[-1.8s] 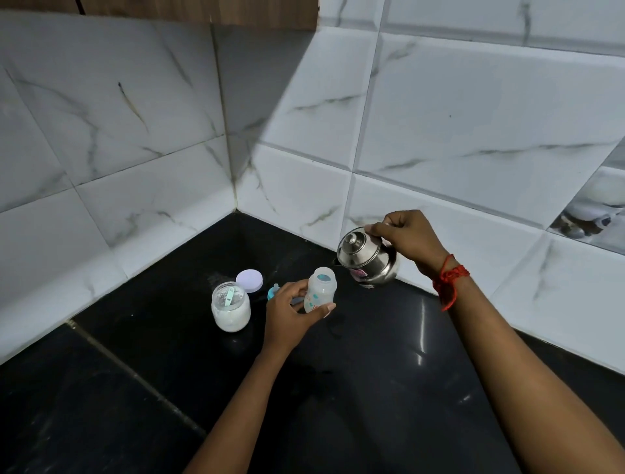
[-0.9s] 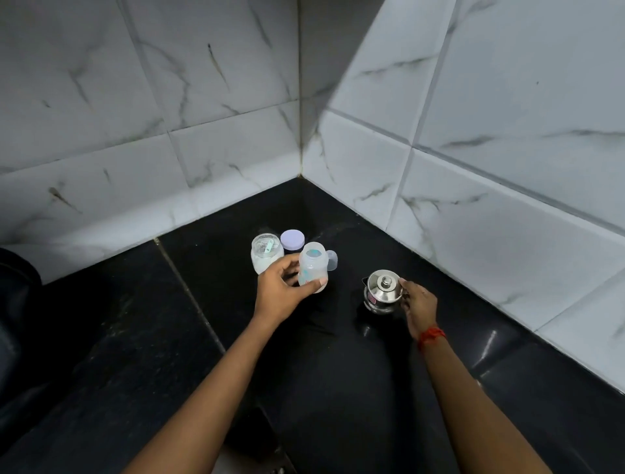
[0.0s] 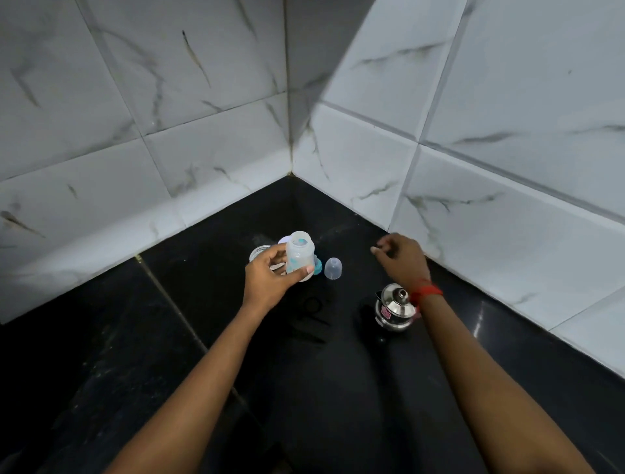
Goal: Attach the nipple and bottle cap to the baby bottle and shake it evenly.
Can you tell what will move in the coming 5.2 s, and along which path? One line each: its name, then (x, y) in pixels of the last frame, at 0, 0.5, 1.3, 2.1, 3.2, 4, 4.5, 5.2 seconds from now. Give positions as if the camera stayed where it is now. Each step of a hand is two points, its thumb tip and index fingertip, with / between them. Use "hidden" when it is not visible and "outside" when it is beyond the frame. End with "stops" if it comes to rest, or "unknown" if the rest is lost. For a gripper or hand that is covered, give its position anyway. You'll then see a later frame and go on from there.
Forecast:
translucent baby bottle: (300, 255) (286, 236) (310, 254) (315, 257) (318, 249) (325, 242) (317, 241) (328, 260)
nipple with blue ring: (317, 266) (309, 266) (313, 229) (316, 233) (319, 216) (324, 207) (316, 208) (330, 223)
left hand: (309, 270)/(294, 251) (293, 248)/(281, 230) (314, 269)/(305, 244) (325, 265)/(314, 248) (327, 250)/(320, 230) (332, 237)/(332, 223) (330, 249)/(319, 231) (333, 273)/(335, 242)
right hand: (373, 250)/(379, 249) (311, 273)/(308, 257) (323, 236)/(299, 225) (314, 242)/(311, 219) (318, 222)/(316, 211) (319, 205)/(317, 202) (300, 216)/(314, 214) (333, 237)/(322, 217)

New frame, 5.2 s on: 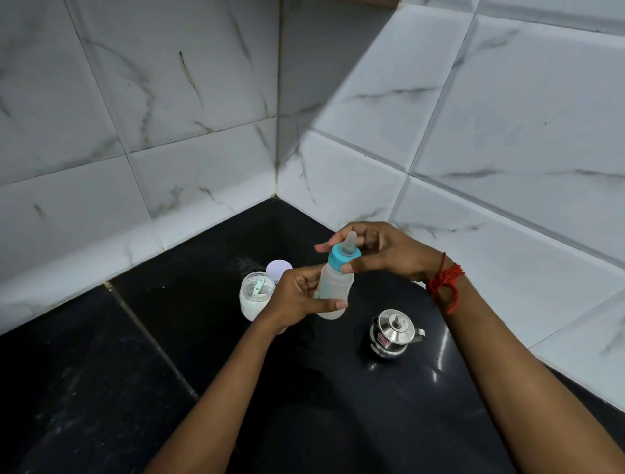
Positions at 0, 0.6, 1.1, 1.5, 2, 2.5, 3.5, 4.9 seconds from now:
translucent baby bottle: (334, 289) (319, 271) (318, 275) (316, 280) (314, 285) (305, 313) (306, 325) (360, 282)
nipple with blue ring: (345, 254) (327, 244) (329, 249) (339, 270) (321, 264) (309, 299) (308, 315) (392, 261)
clear bottle cap: (326, 295) (326, 295) (326, 295) (326, 295) (326, 295) (326, 295) (310, 298) (413, 263)
left hand: (340, 304)/(341, 271) (336, 280)/(324, 252) (333, 281)/(321, 251) unknown
right hand: (345, 268)/(332, 246) (333, 259)/(338, 240) (326, 264)/(322, 239) (316, 265)/(338, 256) (314, 272)/(315, 252) (330, 272)/(332, 263) (317, 304)/(300, 290) (426, 245)/(373, 258)

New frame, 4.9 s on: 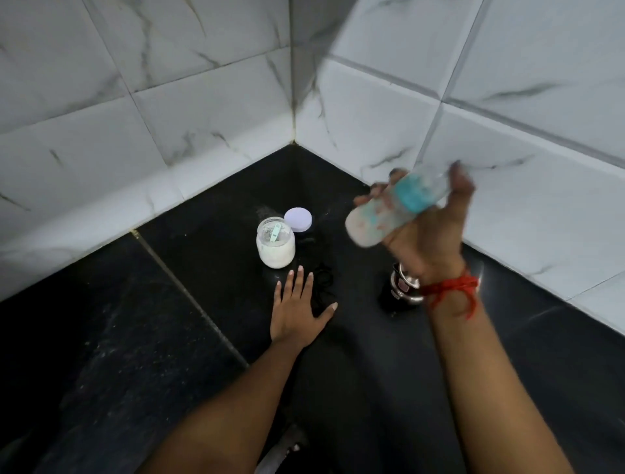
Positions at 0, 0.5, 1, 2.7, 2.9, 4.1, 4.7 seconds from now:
translucent baby bottle: (376, 219) (350, 288) (340, 295) (365, 271) (427, 238) (431, 241) (368, 293)
nipple with blue ring: (413, 193) (362, 265) (348, 275) (387, 244) (490, 229) (489, 232) (379, 271)
clear bottle cap: (435, 182) (370, 250) (354, 256) (403, 227) (520, 231) (520, 234) (389, 252)
right hand: (455, 172)/(391, 191) (384, 229)/(347, 249) (345, 266)/(333, 261) (419, 210)/(369, 224) (405, 229)/(363, 244) (442, 226)/(388, 239) (411, 227)/(373, 244)

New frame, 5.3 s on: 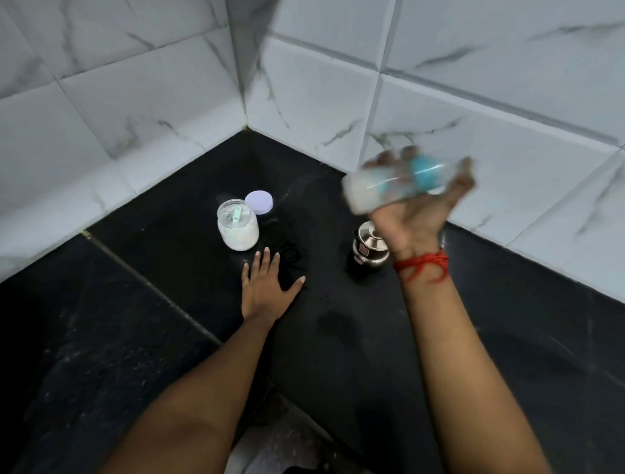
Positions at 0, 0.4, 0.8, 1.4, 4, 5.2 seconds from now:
translucent baby bottle: (377, 187) (321, 251) (370, 187) (349, 230) (314, 250) (311, 258)
nipple with blue ring: (426, 174) (338, 229) (419, 166) (385, 206) (338, 226) (332, 230)
clear bottle cap: (448, 171) (347, 210) (443, 160) (404, 194) (351, 207) (344, 211)
right hand: (392, 164)/(329, 194) (380, 176)/(335, 193) (395, 174)/(343, 196) (415, 175)/(364, 196) (375, 181)/(329, 204) (363, 188)/(323, 213)

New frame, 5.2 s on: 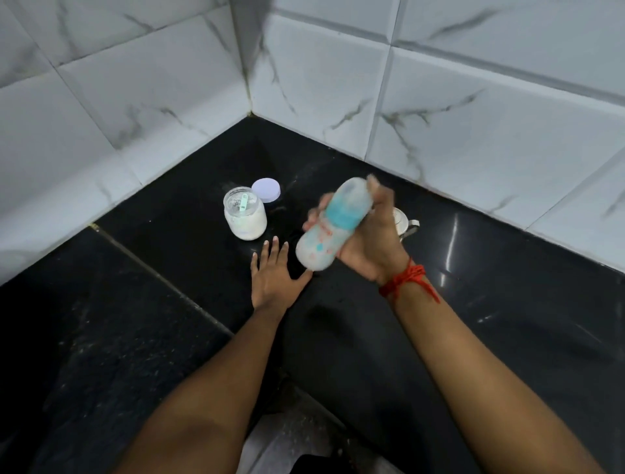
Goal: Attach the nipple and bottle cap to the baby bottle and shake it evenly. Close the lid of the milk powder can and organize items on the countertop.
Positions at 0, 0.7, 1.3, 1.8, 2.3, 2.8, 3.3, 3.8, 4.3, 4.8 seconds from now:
translucent baby bottle: (321, 244) (316, 260) (366, 194) (333, 250) (328, 233) stops
nipple with blue ring: (343, 214) (327, 236) (409, 188) (349, 222) (334, 208) (332, 215) stops
clear bottle cap: (355, 193) (333, 216) (428, 185) (358, 205) (337, 191) (333, 203) stops
lavender jar lid: (266, 190) (266, 190) (266, 190) (266, 190) (266, 190) (266, 190) (266, 190) (266, 190) (255, 177) (243, 204)
left hand: (310, 265)/(283, 241) (309, 268)/(282, 240) (311, 264)/(283, 242) (309, 267)/(283, 241) (312, 264)/(283, 241) (311, 263)/(283, 240) (265, 249)/(226, 244) (269, 227)/(240, 202) (268, 226)/(239, 203) (266, 228)/(236, 206)
right hand: (377, 167)/(333, 196) (355, 190)/(323, 215) (415, 186)/(367, 190) (364, 191)/(329, 220) (313, 224)/(329, 201) (319, 227)/(335, 203) (308, 187)/(322, 161) (272, 192)/(264, 162) (255, 194)/(248, 169) (257, 211)/(225, 197)

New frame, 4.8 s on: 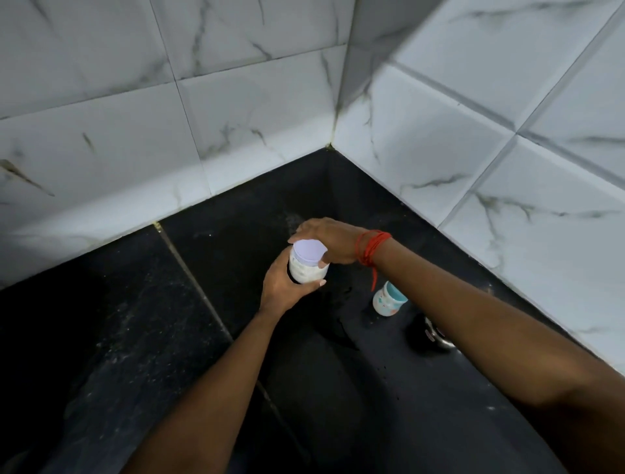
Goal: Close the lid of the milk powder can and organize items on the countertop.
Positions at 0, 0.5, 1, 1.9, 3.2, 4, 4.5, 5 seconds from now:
small steel kettle: (438, 335) (438, 335) (438, 335) (438, 335) (454, 335) (442, 232) (368, 268) (365, 272)
milk powder jar: (308, 266) (314, 252) (301, 228) (312, 236) (327, 242) stops
lavender jar lid: (309, 251) (317, 235) (304, 201) (318, 217) (328, 225) stops
left hand: (325, 283)/(299, 248) (330, 273)/(305, 235) (328, 242)/(300, 215) (337, 254)/(313, 226) (346, 317)/(324, 288) (348, 317)/(323, 289) (347, 317)/(322, 289) (342, 314)/(321, 288)
right hand: (323, 265)/(294, 240) (303, 217)/(327, 202) (287, 215)/(319, 198) (309, 236)/(315, 194) (434, 324)/(469, 312) (453, 242)/(437, 213) (372, 274)/(359, 253) (367, 279)/(356, 244)

